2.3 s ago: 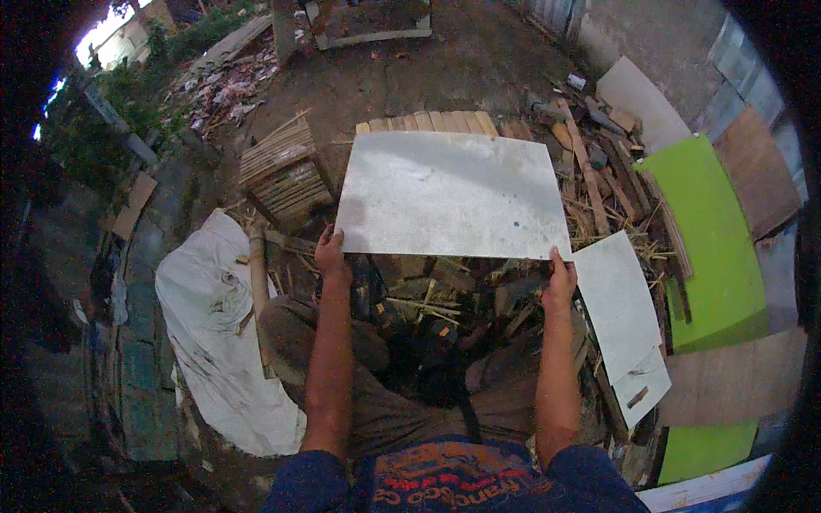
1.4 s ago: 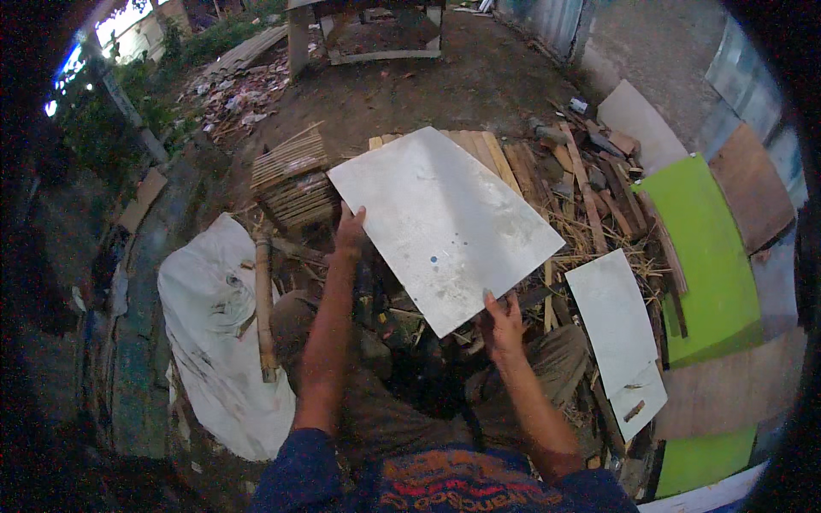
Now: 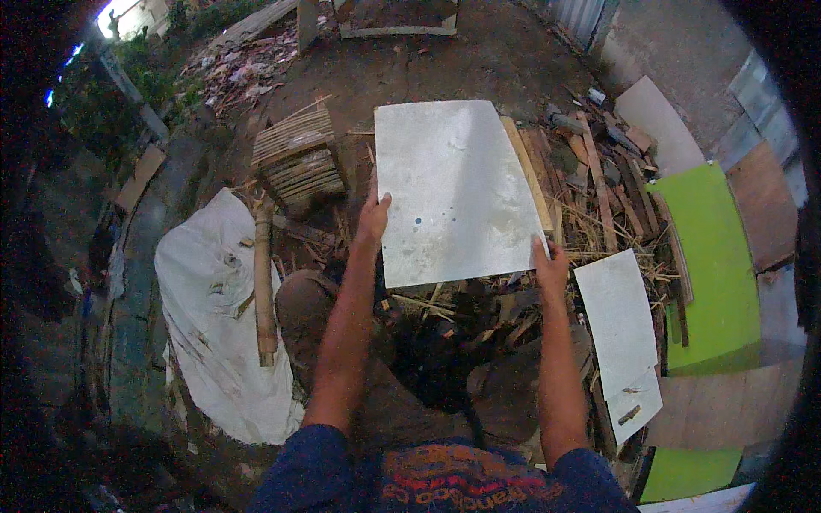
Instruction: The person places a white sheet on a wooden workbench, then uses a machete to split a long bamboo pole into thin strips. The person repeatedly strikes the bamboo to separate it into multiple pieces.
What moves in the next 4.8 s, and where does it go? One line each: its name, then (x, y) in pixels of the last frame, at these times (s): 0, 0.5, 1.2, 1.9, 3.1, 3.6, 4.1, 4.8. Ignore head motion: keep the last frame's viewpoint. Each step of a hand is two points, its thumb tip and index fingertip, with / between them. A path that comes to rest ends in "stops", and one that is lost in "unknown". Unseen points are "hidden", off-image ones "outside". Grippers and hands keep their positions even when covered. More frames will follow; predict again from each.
large stained white sheet: (453, 192) (466, 187) (469, 198) (456, 198) (508, 218) (508, 218) (508, 218) (496, 213)
narrower white sheet: (618, 314) (618, 314) (618, 314) (618, 314) (618, 314) (618, 314) (658, 306) (639, 310)
left hand: (388, 194)/(381, 182) (398, 188)/(385, 168) (400, 207)/(391, 194) (370, 205)/(369, 194) (561, 339)/(568, 322) (511, 328)/(511, 322) (525, 329)/(525, 323) (459, 272)/(460, 264)
right hand: (535, 239)/(542, 242) (528, 252)/(527, 251) (491, 283)/(490, 287) (463, 259)/(461, 255) (593, 397)/(585, 403) (600, 373)/(607, 394) (684, 346)/(681, 342) (624, 355)/(638, 365)

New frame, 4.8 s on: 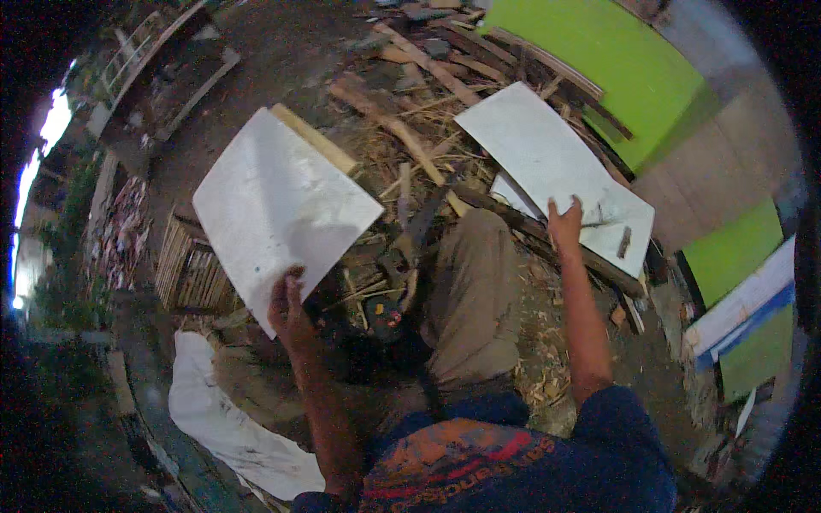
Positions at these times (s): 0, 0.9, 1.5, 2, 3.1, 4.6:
large stained white sheet: (282, 212) (426, 129) (533, 170) (515, 174) stops
narrower white sheet: (532, 147) (578, 197) stops
long thick bamboo pole: (241, 324) (241, 324) (241, 324) (241, 324) (236, 298) (265, 212)
hand saw with wooden handle: (416, 235) (416, 235) (416, 235) (416, 235) (429, 245) (492, 191)
left hand: (293, 280)/(294, 271) (284, 296)/(300, 288) (281, 322)/(291, 317) (313, 338)/(313, 341) (334, 339)/(313, 349) (283, 237)/(263, 212)
right hand: (549, 199)/(575, 196) (513, 172)/(506, 165) (562, 205)/(552, 208) (408, 267)/(413, 258) (419, 261)/(435, 248) (518, 254)/(510, 262)

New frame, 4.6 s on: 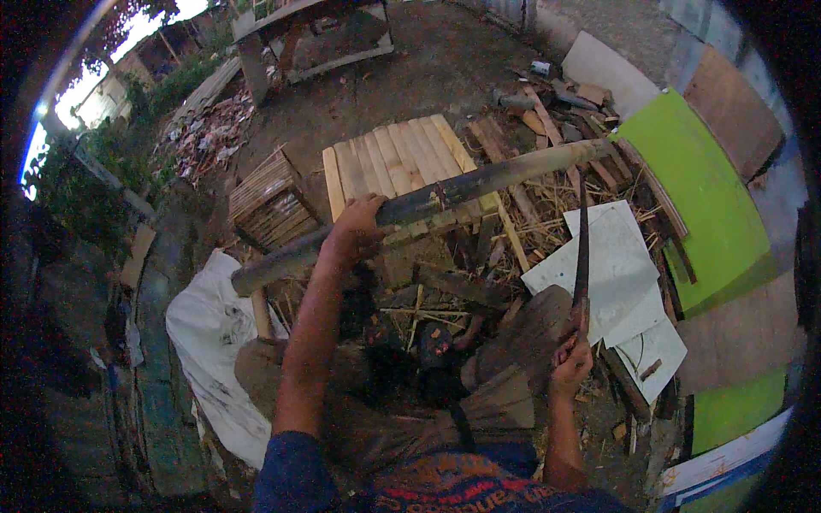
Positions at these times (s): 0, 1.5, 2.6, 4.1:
long thick bamboo pole: (423, 203) (420, 202) (401, 207) (407, 201)
hand saw with wooden handle: (581, 282) (483, 273) (462, 269) (453, 242)
left hand: (393, 229)/(385, 197) (426, 206)/(402, 197) (432, 202)/(404, 206) (420, 194)/(411, 206)
right hand: (579, 342)/(567, 346) (492, 331)/(498, 328) (476, 330)/(483, 338) (458, 298)/(461, 307)

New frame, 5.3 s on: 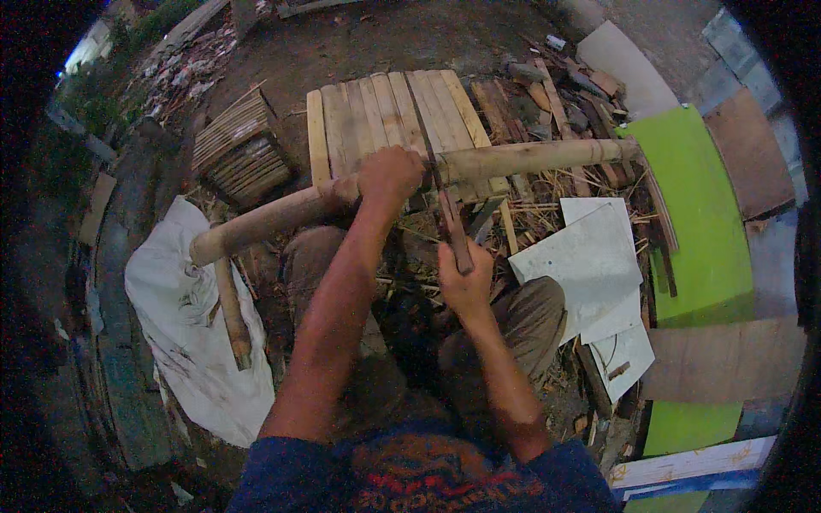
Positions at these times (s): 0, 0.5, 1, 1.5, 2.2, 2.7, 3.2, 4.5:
hand saw with wooden handle: (439, 182) (433, 185) (441, 173) (444, 201) (437, 160) (444, 194) (439, 165) (443, 178)
right hand: (444, 256)/(448, 261) (440, 258)/(442, 263) (449, 246)/(449, 254) (453, 269)/(454, 272) (449, 219)/(450, 232) (451, 261)/(453, 270) (452, 239)/(454, 250) (455, 243)/(456, 255)

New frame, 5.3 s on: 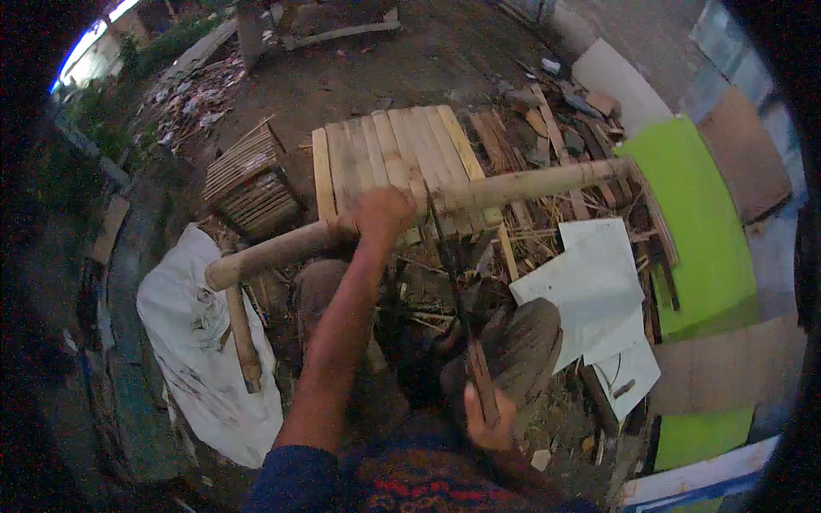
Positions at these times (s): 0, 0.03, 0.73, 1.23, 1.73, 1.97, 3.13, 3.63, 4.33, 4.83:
hand saw with wooden handle: (462, 314) (466, 321) (454, 266) (429, 192) (463, 262) (443, 228) (429, 182) (477, 302) (458, 259) (471, 298)
right hand: (465, 364)/(463, 361) (475, 390)/(472, 384) (467, 331)/(463, 332) (442, 242)/(445, 245) (478, 325)/(477, 321) (457, 288)/(459, 285) (434, 219)/(440, 220) (494, 387)/(493, 375) (470, 322)/(470, 317) (482, 365)/(482, 360)

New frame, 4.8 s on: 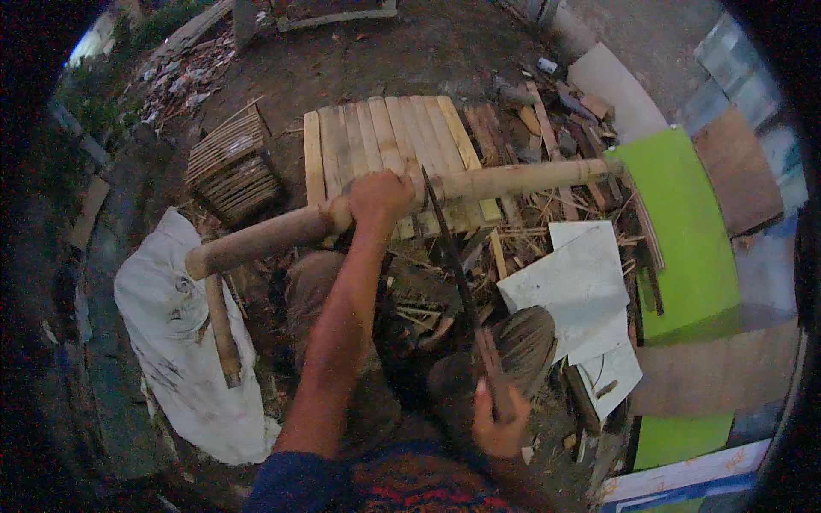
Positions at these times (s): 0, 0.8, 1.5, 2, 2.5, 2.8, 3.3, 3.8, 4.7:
hand saw with wooden handle: (468, 301) (432, 183) (456, 254) (438, 211) (441, 190) (465, 273) (462, 300) (465, 295) (436, 189)
right hand: (479, 371)/(478, 366) (440, 228)/(443, 226) (465, 318)/(466, 300) (446, 255)/(445, 250) (446, 242)/(451, 237) (482, 345)/(480, 326) (473, 372)/(472, 361) (475, 374)/(476, 356) (437, 234)/(440, 234)

